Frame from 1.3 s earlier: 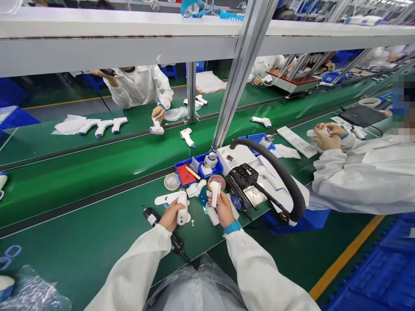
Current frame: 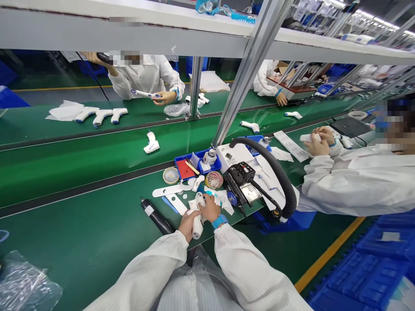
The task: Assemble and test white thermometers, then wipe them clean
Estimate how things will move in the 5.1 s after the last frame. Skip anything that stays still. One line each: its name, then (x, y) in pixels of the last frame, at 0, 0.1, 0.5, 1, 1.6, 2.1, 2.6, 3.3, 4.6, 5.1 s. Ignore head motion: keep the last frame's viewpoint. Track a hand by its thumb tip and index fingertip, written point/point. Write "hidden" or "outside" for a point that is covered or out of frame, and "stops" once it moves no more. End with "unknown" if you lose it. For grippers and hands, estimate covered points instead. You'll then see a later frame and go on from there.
white thermometer housing shells: (196, 219) (195, 218) (194, 214) (193, 213) (179, 205) (160, 221) (145, 236) (144, 247) (139, 257) (140, 256)
right hand: (199, 203)/(200, 197) (197, 202)/(199, 198) (196, 200)/(197, 200) (196, 204)/(191, 202) (186, 200)/(181, 192) (171, 213)/(168, 205) (177, 224)/(173, 223) (186, 210)/(185, 212) (181, 197)/(182, 196) (192, 188)/(194, 186)

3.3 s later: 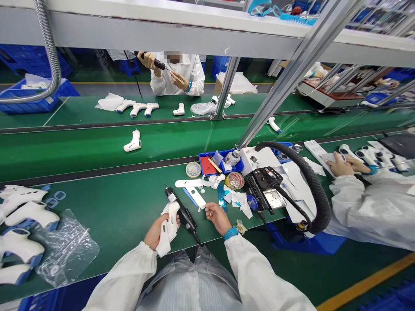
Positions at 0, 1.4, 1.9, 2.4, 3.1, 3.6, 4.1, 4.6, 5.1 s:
white thermometer housing shells: (168, 228) (164, 235) (165, 235) (175, 230) (183, 223) (166, 232) (167, 231) (169, 224) (171, 228)
white plastic battery cover: (219, 181) (219, 181) (218, 181) (219, 186) (190, 210) hidden hidden hidden hidden
white oblong faceplate: (189, 183) (189, 183) (189, 183) (189, 183) (189, 183) (186, 182) (193, 193) (185, 206) (182, 220)
white oblong faceplate: (196, 197) (196, 197) (196, 197) (196, 197) (196, 197) (196, 197) (194, 197) (187, 210) (181, 226)
left hand: (172, 216)/(174, 211) (168, 221)/(169, 217) (169, 219)/(172, 215) (182, 216)/(184, 209) (188, 209)/(193, 203) (169, 218)/(173, 208) (170, 217)/(174, 206) (172, 210)/(176, 200) (173, 212)/(181, 203)
right hand: (206, 203)/(204, 206) (201, 190)/(202, 190) (213, 184)/(215, 183) (218, 193)/(219, 193) (200, 223)/(199, 220) (191, 186)/(194, 182) (196, 198)/(201, 194) (189, 212)/(190, 214) (176, 233)/(178, 237)

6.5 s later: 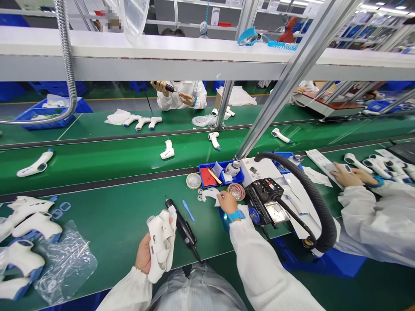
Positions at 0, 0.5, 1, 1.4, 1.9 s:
white thermometer housing shells: (161, 244) (165, 242) (156, 252) stops
left hand: (158, 227)/(165, 216) (161, 225)/(170, 217) (153, 234)/(158, 229) (155, 233)/(160, 227) (152, 232)/(162, 223)
right hand: (217, 195)/(219, 195) (211, 191)/(213, 189) (209, 188)/(213, 187) (208, 187)/(210, 187) (212, 191)/(210, 194)

